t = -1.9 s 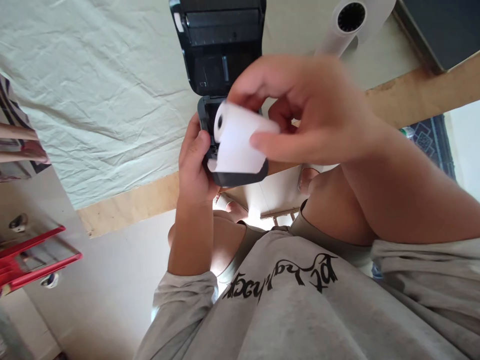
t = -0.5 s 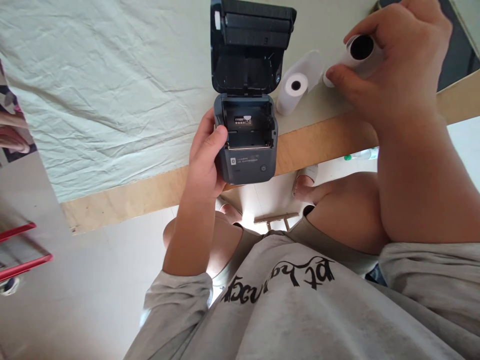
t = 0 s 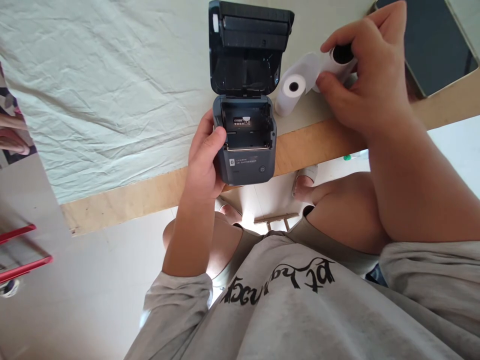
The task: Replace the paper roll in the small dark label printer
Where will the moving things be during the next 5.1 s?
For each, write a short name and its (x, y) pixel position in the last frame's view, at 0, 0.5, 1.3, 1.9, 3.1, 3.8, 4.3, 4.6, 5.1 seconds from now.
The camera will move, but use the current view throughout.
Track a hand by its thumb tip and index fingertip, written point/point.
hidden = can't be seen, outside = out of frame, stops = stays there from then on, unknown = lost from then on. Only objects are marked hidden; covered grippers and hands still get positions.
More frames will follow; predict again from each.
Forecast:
small dark label printer: (245, 125) (245, 126) (244, 129) (244, 130) (245, 140) (245, 137) (242, 136) (250, 128) (252, 123)
thin paper roll with wide black core: (336, 62) (306, 81) (246, 119) (246, 133) (251, 167) (249, 168) (243, 166) (250, 149) (253, 143)
left hand: (221, 122)/(231, 108) (220, 121)/(231, 108) (222, 126)/(228, 109) (222, 129)/(229, 109) (244, 148)/(223, 98) (209, 124)/(219, 89) (205, 114)/(233, 116) (215, 120)/(240, 115) (229, 132)/(247, 120)

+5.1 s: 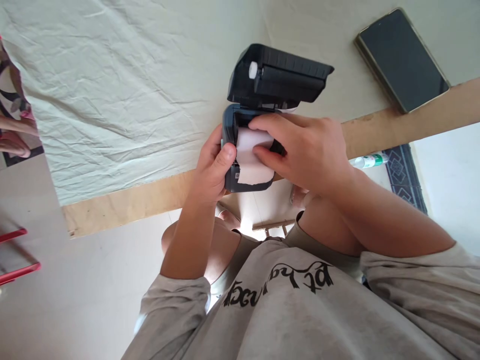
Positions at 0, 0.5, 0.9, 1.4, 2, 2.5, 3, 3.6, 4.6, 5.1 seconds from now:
small dark label printer: (253, 132) (242, 131) (242, 131) (240, 129) (239, 131) (241, 133) (244, 132) stops
white paper roll with small core: (283, 106) (283, 106) (283, 106) (283, 106) (287, 113) (292, 114) (291, 116) (311, 97) (251, 151) (252, 152)
thin paper roll with wide black core: (253, 150) (338, 96) (346, 78) (341, 77) stops
left hand: (234, 139)/(249, 129) (213, 125)/(232, 115) (213, 121)/(233, 118) (210, 123)/(226, 114) (209, 125)/(225, 116) (218, 130)/(227, 115) (220, 130)/(229, 116) (221, 129)/(231, 117) (236, 151)/(231, 116) (251, 167)/(223, 106)
right hand: (265, 145)/(253, 128) (343, 92)/(298, 90) (324, 96)/(334, 80) (287, 127)/(291, 82) (285, 129)/(277, 103) (295, 127)/(283, 104) (281, 131)/(279, 110) (310, 113)/(308, 58) (260, 162)/(259, 162) (302, 123)/(301, 73)

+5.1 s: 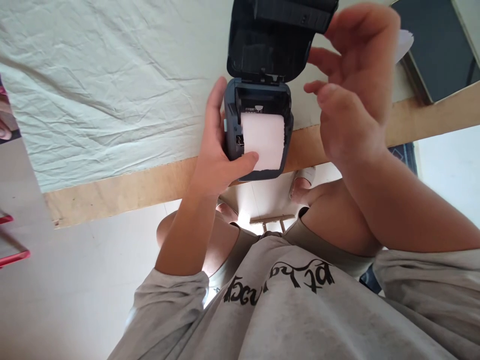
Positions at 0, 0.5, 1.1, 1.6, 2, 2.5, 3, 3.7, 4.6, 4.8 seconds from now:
small dark label printer: (259, 115) (259, 126) (257, 130) (258, 128) (256, 128) (261, 127) (262, 118) (261, 123) (261, 120) (260, 119)
white paper roll with small core: (263, 138) (265, 156) (260, 163) (262, 157) (259, 156) (262, 156) (267, 131) (282, 134) (304, 90) (304, 91)
left hand: (260, 156)/(231, 79) (259, 152)/(233, 82) (257, 137)/(243, 93) (217, 106)/(243, 97) (216, 105)/(242, 89) (219, 102)/(245, 89) (244, 118)/(257, 95) (242, 120)/(250, 91) (236, 116)/(241, 88) (236, 116)/(242, 89)

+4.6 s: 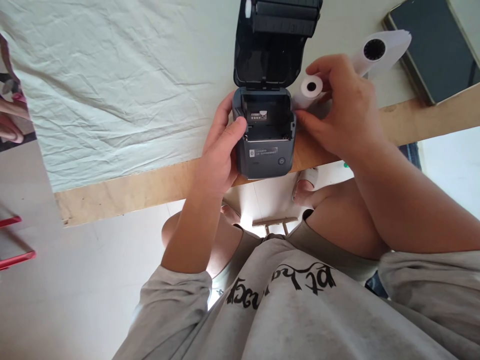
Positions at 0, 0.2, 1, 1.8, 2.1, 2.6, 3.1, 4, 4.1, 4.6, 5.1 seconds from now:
small dark label printer: (265, 120) (264, 119) (265, 118) (264, 118) (264, 119) (264, 120) (266, 120) (267, 122) (267, 121) (267, 132) (268, 133)
thin paper roll with wide black core: (371, 55) (371, 55) (348, 73) (300, 102) (274, 117) (271, 119) (266, 118) (270, 135) (271, 136) (273, 155) (271, 162)
left hand: (241, 116)/(246, 90) (241, 117)/(247, 91) (244, 115)/(247, 90) (245, 117)/(246, 91) (246, 115)/(251, 91) (259, 120)/(255, 96) (250, 118)/(248, 91) (271, 150)/(253, 93) (272, 153)/(254, 92) (268, 158)/(250, 91) (269, 140)/(259, 114)
right hand: (300, 117)/(305, 79) (351, 93)/(348, 49) (331, 91)/(343, 61) unknown

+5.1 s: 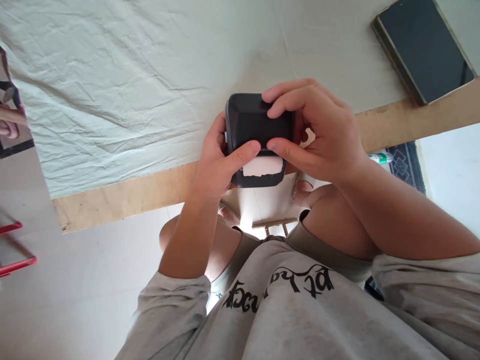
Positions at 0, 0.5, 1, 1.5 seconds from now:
left hand: (261, 144)/(250, 119) (259, 143)/(247, 116) (259, 145)/(247, 115) (248, 128)/(248, 115)
right hand: (272, 147)/(272, 120) (268, 145)/(273, 128) (272, 145)/(271, 134) (273, 145)/(268, 103)

